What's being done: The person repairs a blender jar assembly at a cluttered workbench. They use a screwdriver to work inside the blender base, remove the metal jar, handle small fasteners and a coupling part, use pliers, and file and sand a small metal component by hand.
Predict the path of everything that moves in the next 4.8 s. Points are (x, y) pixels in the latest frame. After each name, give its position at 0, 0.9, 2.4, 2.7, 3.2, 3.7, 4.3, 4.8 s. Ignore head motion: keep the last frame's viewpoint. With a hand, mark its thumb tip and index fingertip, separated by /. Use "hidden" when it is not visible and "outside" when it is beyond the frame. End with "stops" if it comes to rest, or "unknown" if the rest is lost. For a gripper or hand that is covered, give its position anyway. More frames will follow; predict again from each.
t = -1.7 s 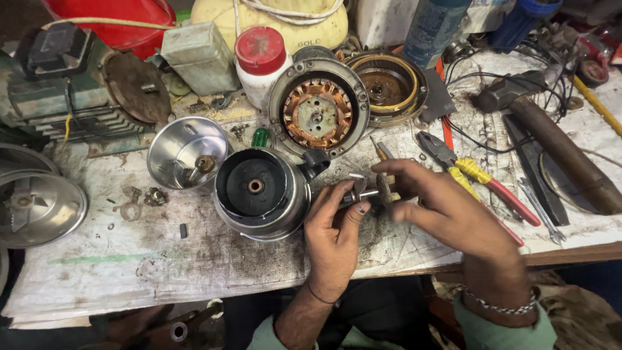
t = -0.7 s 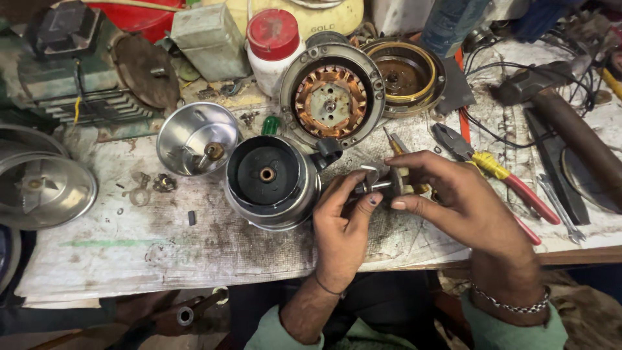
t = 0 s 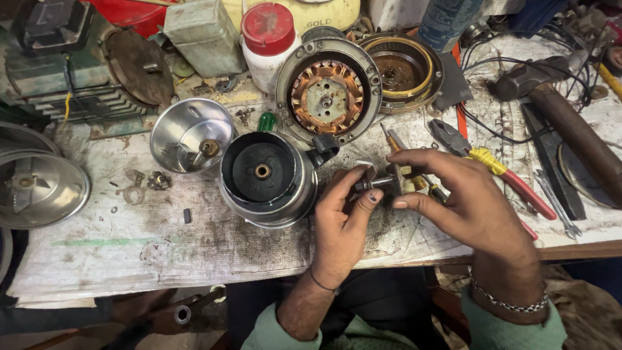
metal blender blade with shaft: (370, 181) (374, 189) (366, 184) (365, 183) (367, 182) (360, 180) (373, 183) (383, 194)
beige plastic coupler: (398, 180) (410, 186) (398, 178) (399, 176) (401, 176) (384, 201) stops
left hand: (379, 194)/(372, 169) (385, 200)/(376, 175) (377, 192)/(364, 172) (376, 192)/(363, 172) (375, 191)/(364, 171) (370, 188)/(357, 166) (382, 196)/(372, 164) (385, 202)/(379, 178)
right hand: (396, 205)/(393, 160) (403, 207)/(405, 172) (478, 146)/(414, 184) (481, 155)/(421, 187) (491, 174)/(425, 151) (402, 181)/(399, 148) (398, 191)/(396, 174) (407, 192)/(403, 181)

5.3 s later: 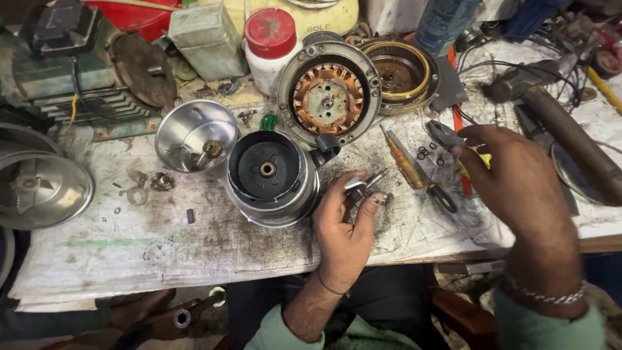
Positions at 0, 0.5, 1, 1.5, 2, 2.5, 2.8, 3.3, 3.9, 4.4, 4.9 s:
metal blender blade with shaft: (363, 187) (361, 184) (363, 191) (358, 198) (355, 201) (341, 198) (349, 199) (343, 198) (355, 194) stops
gray sandpaper piece: (449, 86) (451, 75) (483, 99) (392, 192) (389, 199) (383, 203) (387, 200) (403, 203) (392, 198) (389, 197) (385, 198)
left hand: (377, 196)/(365, 173) (372, 191)/(371, 174) (375, 199)/(371, 185) (367, 201)/(365, 195) (361, 204)/(357, 192) (355, 204)/(354, 195) (359, 205)/(358, 197) (352, 203)/(352, 195) (365, 204)/(358, 180) (362, 203)/(359, 174) (361, 202)/(356, 173)
right hand: (456, 150)/(468, 137) (440, 88)/(458, 62) (476, 111)/(491, 80) (383, 195)/(379, 169) (378, 200)/(374, 177) (371, 198)/(366, 177) (375, 202)/(369, 180) (394, 205)/(391, 186) (381, 205)/(385, 176) (381, 201)/(380, 179) (378, 200)/(377, 176)

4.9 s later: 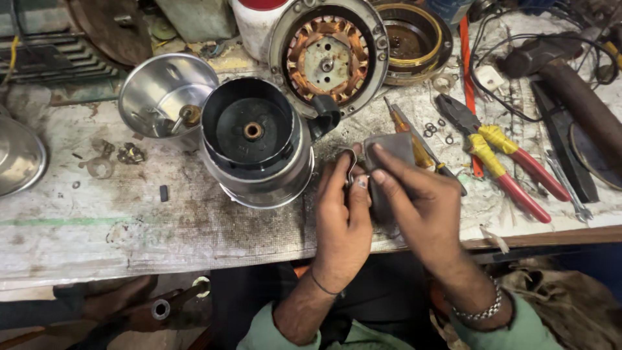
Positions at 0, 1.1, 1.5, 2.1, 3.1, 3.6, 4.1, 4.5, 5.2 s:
metal blender blade with shaft: (353, 169) (350, 173) (357, 178) (379, 183) (362, 182) (378, 197) (365, 191) (370, 197) (363, 182)
gray sandpaper piece: (392, 173) (405, 177) (402, 185) (403, 179) (402, 189) (404, 186) (419, 180) (404, 184) (409, 186)
left hand: (361, 181)/(357, 149) (362, 185)/(349, 148) (366, 191)/(363, 155) (371, 197)/(377, 161) (371, 193)/(368, 169) (372, 204)/(376, 182) (363, 204)/(374, 195) (368, 205)/(384, 198) (362, 176)/(372, 156)
right hand: (381, 179)/(380, 152) (391, 183)/(427, 127) (389, 182)/(416, 130) (391, 182)/(411, 130) (391, 185)/(415, 132) (391, 186)/(407, 134) (409, 179)/(432, 129) (392, 185)/(415, 132) (399, 186)/(432, 142)

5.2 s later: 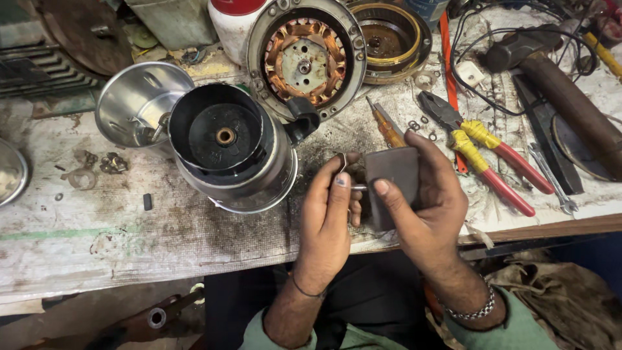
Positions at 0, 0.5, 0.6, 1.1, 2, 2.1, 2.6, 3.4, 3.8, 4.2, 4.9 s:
metal blender blade with shaft: (348, 182) (338, 175) (339, 175) (345, 174) (338, 174) (337, 174) (337, 180) (343, 181) (349, 179) (353, 179) (354, 180)
gray sandpaper piece: (394, 185) (384, 187) (382, 185) (384, 181) (372, 187) (372, 196) (377, 202) (381, 194) (397, 206) (397, 202) (393, 192)
left hand: (346, 177)/(356, 156) (349, 177)/(348, 149) (344, 176)/(350, 152) (345, 176)/(351, 169) (335, 171)/(348, 156) (335, 171)/(349, 157) (326, 168)/(347, 159) (336, 174)/(353, 167) (354, 180)/(357, 173) stops
right hand: (384, 184)/(414, 139) (374, 186)/(376, 165) (370, 186)/(371, 164) (370, 184)/(373, 160) (362, 202)/(357, 175) (363, 203)/(359, 177) (375, 212)/(368, 185) (369, 204)/(366, 176) (385, 200)/(380, 176) (386, 196)/(379, 173) (383, 192)/(377, 176)

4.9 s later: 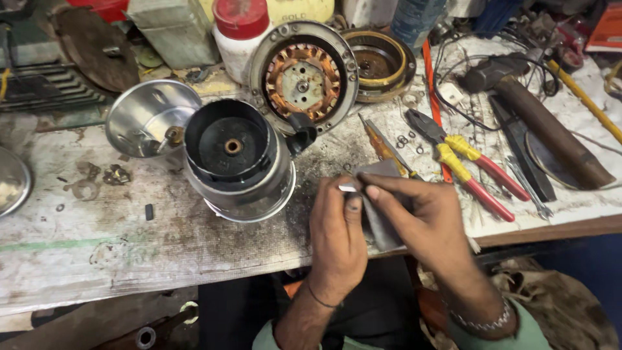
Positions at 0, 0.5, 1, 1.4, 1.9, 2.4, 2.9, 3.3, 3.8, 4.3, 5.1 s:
metal blender blade with shaft: (349, 191) (338, 191) (355, 202) (351, 197) (347, 196) (351, 201) (354, 203) (338, 191) (347, 218) (354, 206) (357, 208)
gray sandpaper piece: (385, 202) (391, 205) (390, 200) (385, 211) (385, 213) (379, 211) (381, 212) (412, 202) (379, 209) (386, 202) (392, 204)
left hand: (350, 194)/(352, 182) (342, 193)/(345, 183) (359, 201)/(360, 186) (355, 202)/(353, 186) (350, 200)/(351, 188) (354, 203)/(352, 187) (355, 206)/(354, 190) (339, 195)/(348, 186) (346, 219)/(358, 210) (334, 189)/(337, 151) (346, 179)/(359, 197)
right hand: (375, 202)/(369, 187) (383, 202)/(398, 146) (383, 199)/(375, 174) (374, 201)/(368, 175) (376, 204)/(372, 180) (369, 204)/(360, 181) (365, 204)/(358, 186) (405, 194)/(404, 161) (371, 200)/(373, 166) (375, 208)/(389, 177) (379, 191)/(381, 171)

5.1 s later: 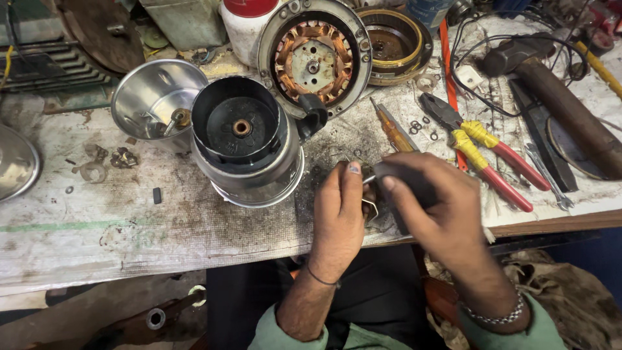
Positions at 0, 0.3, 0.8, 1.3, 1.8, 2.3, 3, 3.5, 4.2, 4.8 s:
metal blender blade with shaft: (367, 194) (365, 198) (353, 199) (352, 199) (361, 185) (351, 183) (372, 192) (374, 194) (336, 194) (361, 205)
gray sandpaper piece: (404, 191) (398, 191) (387, 193) (385, 190) (409, 194) (402, 200) (413, 193) (411, 195) (445, 166) (404, 196)
left hand: (356, 165)/(369, 184) (352, 170)/(364, 187) (338, 166)/(355, 187) (340, 167)/(357, 190) (373, 188)/(369, 188) (357, 180)/(359, 187) (387, 192)/(379, 183) (394, 198)/(381, 187) (317, 167)/(344, 186) (355, 192)/(358, 184)
right hand: (391, 178)/(393, 157) (381, 184)/(381, 160) (369, 183)/(369, 164) (371, 184)/(371, 164) (392, 186)/(389, 167) (389, 198)/(386, 173) (396, 183)/(394, 163) (395, 184)/(392, 166) (412, 175)/(444, 121) (379, 212)/(393, 168)

